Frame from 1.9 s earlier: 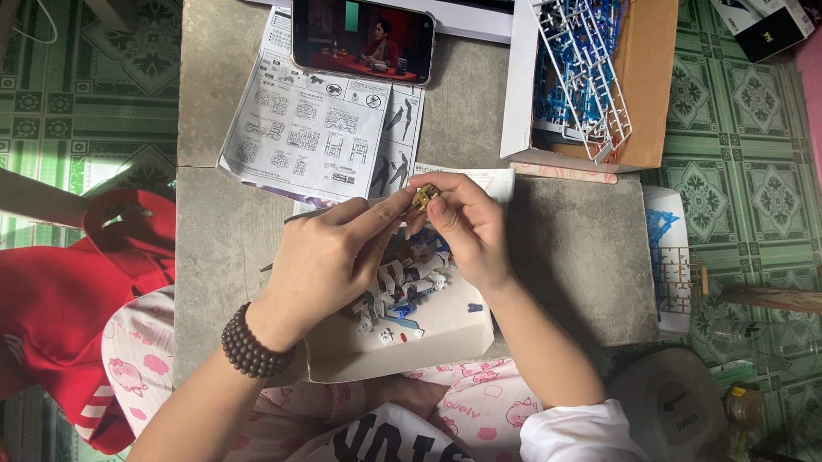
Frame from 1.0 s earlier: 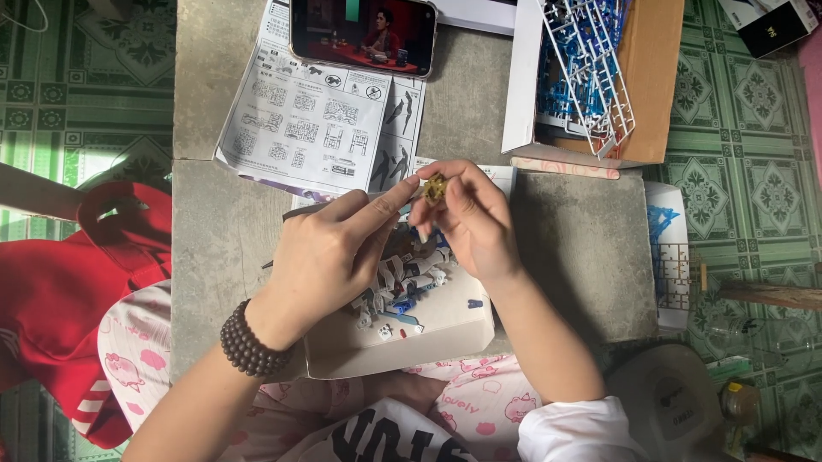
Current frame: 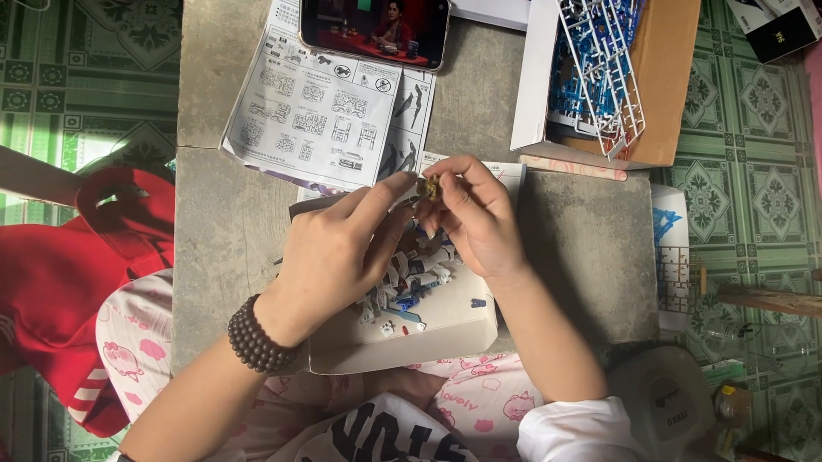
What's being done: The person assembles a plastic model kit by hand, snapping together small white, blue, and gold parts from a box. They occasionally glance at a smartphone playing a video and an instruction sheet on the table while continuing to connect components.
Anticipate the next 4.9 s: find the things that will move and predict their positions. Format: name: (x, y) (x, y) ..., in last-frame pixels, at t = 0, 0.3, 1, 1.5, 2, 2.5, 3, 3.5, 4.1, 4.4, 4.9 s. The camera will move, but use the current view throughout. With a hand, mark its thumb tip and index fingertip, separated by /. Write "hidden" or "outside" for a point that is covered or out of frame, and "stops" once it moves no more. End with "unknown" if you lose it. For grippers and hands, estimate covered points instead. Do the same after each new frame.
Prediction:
dark-handled hobby knife: (279, 262) (281, 265) (286, 272) (342, 237) (398, 202) (409, 213) (412, 212) (407, 215) (413, 206) (404, 204) (278, 247)
left hand: (398, 211)/(413, 180) (393, 215)/(417, 168) (391, 225)/(424, 177) (384, 201)/(403, 163) (391, 211)/(409, 167) (400, 214)/(416, 174) (402, 216)/(417, 176) (398, 214)/(412, 175) (398, 212)/(419, 167) (397, 215)/(401, 204) (394, 211)/(416, 173)
right hand: (447, 175)/(428, 169) (429, 203)/(419, 170) (432, 208)/(422, 175) (422, 222)/(416, 181) (440, 211)/(425, 170) (436, 211)/(427, 164) (435, 215)/(429, 170) (434, 217)/(429, 174) (428, 213)/(429, 165) (435, 205)/(432, 166) (436, 207)/(429, 171)

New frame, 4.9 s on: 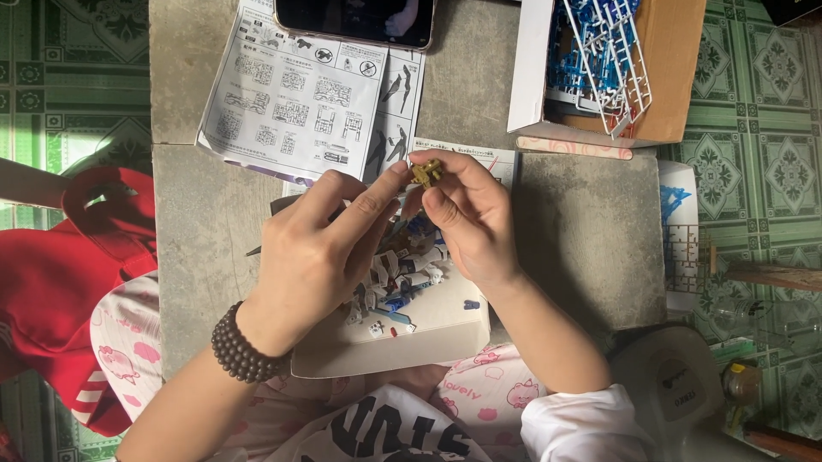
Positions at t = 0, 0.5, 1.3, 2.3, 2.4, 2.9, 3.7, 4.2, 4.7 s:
gold plastic model assembly: (426, 173) (427, 178) (424, 191) (429, 185) (428, 185) (428, 187) (424, 189) (422, 185) (429, 166)
dark-handled hobby knife: (257, 250) (252, 246) (274, 273) (269, 254) (267, 254) (268, 253) (264, 253) (275, 262) (310, 131)
left hand: (382, 205)/(403, 165) (386, 205)/(404, 157) (383, 220)/(416, 169) (392, 211)/(419, 170) (394, 210)/(419, 171) (393, 211)/(419, 173) (382, 216)/(418, 173) (383, 213)/(415, 171) (306, 158)/(316, 110)
right hand: (427, 199)/(420, 161) (425, 205)/(418, 164) (424, 213)/(411, 177) (429, 210)/(412, 175) (429, 211)/(415, 175) (427, 214)/(413, 178) (417, 212)/(415, 165) (416, 214)/(416, 165) (450, 173)/(417, 139)

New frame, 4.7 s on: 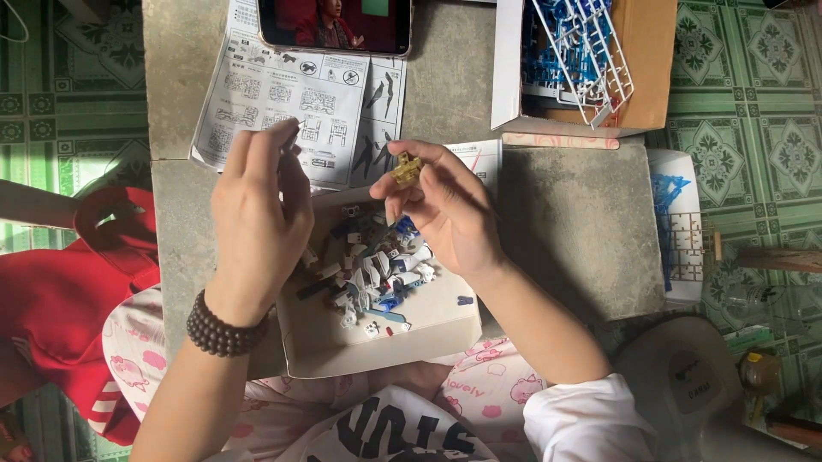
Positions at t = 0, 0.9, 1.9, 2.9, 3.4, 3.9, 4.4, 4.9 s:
gold plastic model assembly: (407, 169) (406, 182) (407, 189) (412, 195) (416, 198) (416, 197) (414, 194) (405, 182)
dark-handled hobby knife: (293, 144) (383, 198) (381, 207) (384, 214) (255, 263) (260, 267) (266, 268) (289, 174)
left hand: (292, 170)/(296, 124) (367, 216)/(391, 167) (366, 225)/(389, 178) (369, 226)/(393, 184) (363, 229)/(397, 188) (361, 231)/(395, 187) (365, 219)/(394, 182) (303, 161)/(309, 149)
right hand: (426, 175)/(395, 145) (414, 194)/(390, 165) (403, 207)/(386, 165) (396, 216)/(394, 175) (400, 210)/(396, 177) (400, 211)/(395, 177) (398, 208)/(393, 174) (418, 188)/(392, 165)

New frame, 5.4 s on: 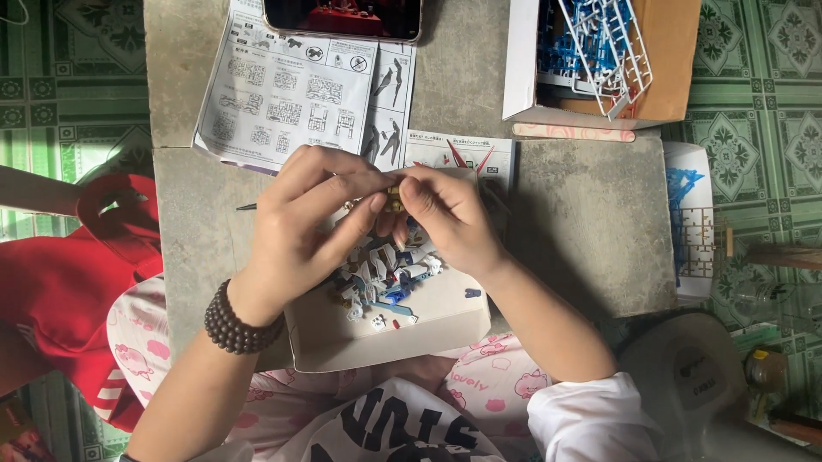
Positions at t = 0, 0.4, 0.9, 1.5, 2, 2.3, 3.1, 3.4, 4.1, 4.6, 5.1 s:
gold plastic model assembly: (396, 199) (389, 200) (391, 196) (393, 193) (386, 194) (391, 194) (388, 196) (391, 196) (384, 176) (383, 184) (404, 175)
dark-handled hobby knife: (337, 205) (248, 206) (253, 204) (248, 208) stops
small gold plastic connector: hidden hidden hidden hidden hidden (370, 178) (369, 182) (372, 184) (364, 176) (369, 182) (364, 195)
left hand: (380, 196)/(390, 186) (379, 187)/(383, 189) (380, 199)/(384, 191) (334, 212)/(358, 190) (355, 244)/(354, 230) (359, 193)/(357, 182) (362, 192)/(371, 179) (368, 195)/(374, 180) (368, 187)/(362, 170) (371, 197)/(362, 176) (363, 209)/(362, 188)
right hand: (407, 183)/(375, 182) (393, 192)/(372, 185) (403, 196)/(382, 176) (400, 193)/(381, 180) (394, 203)/(374, 179) (403, 201)/(383, 175) (403, 208)/(386, 178) (401, 214)/(385, 177) (388, 200)/(380, 159) (385, 202)/(379, 173) (404, 185)/(386, 163)

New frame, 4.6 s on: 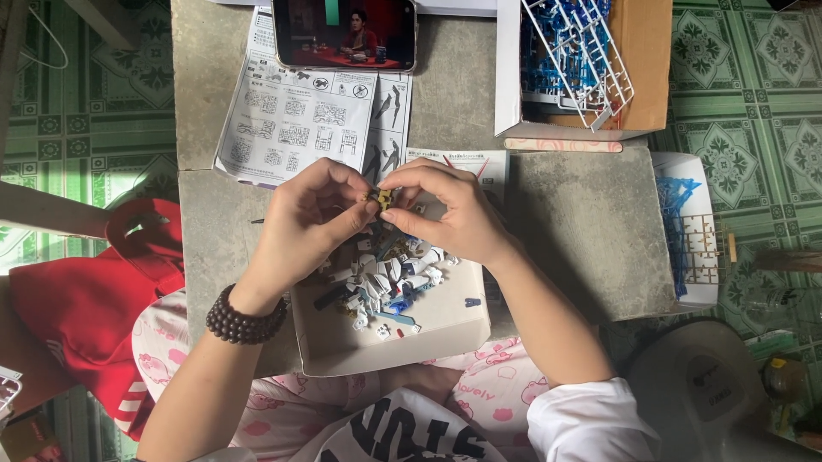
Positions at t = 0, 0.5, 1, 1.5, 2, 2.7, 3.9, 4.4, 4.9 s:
gold plastic model assembly: (385, 198) (403, 189) (398, 196) (393, 203) (406, 204) (404, 208) hidden hidden (398, 227)
left hand: (375, 210)/(366, 192) (368, 221)/(366, 202) (372, 225)/(370, 204) (373, 224)/(371, 203) (376, 230)/(375, 212) (373, 226)/(370, 179) (369, 195)/(347, 166) (368, 192)/(347, 165) (373, 196)/(354, 166)
right hand: (388, 214)/(381, 188) (404, 197)/(387, 179) (401, 203)/(391, 210) (388, 211)/(380, 203) (392, 212)/(383, 199) (384, 212)/(371, 198) (385, 210)/(383, 205) stops

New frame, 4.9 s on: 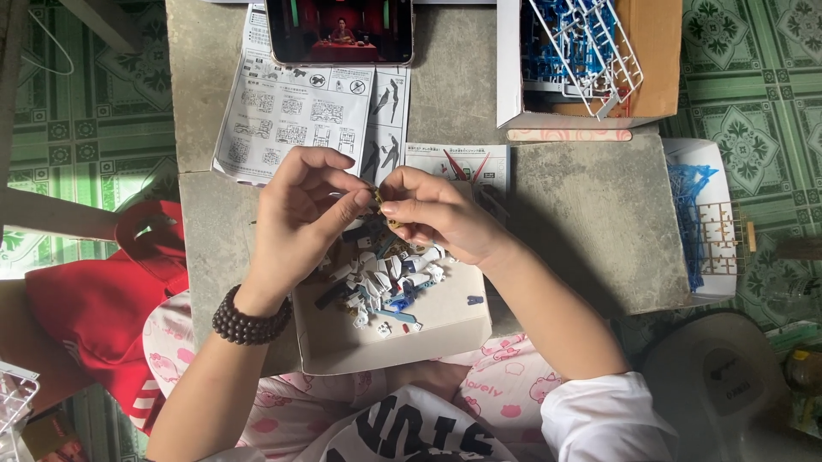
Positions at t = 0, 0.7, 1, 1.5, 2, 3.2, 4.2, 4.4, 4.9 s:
gold plastic model assembly: (396, 225) (396, 220) (397, 223) (383, 200) (391, 206) hidden hidden hidden hidden
left hand: (368, 194)/(348, 165) (367, 193)/(347, 165) (369, 195)/(348, 165) (369, 194)/(348, 167) (374, 202)/(360, 175) (375, 204)/(377, 213) (368, 202)/(378, 203) (371, 202)/(386, 206) (378, 198)/(385, 219)
right hand: (387, 205)/(379, 204) (392, 202)/(382, 209) (389, 206)/(380, 214) (380, 208)/(381, 207) (377, 212)/(385, 212) (380, 220)/(396, 218) (377, 218)/(389, 217) (377, 219)/(389, 218) (378, 225)/(388, 217)

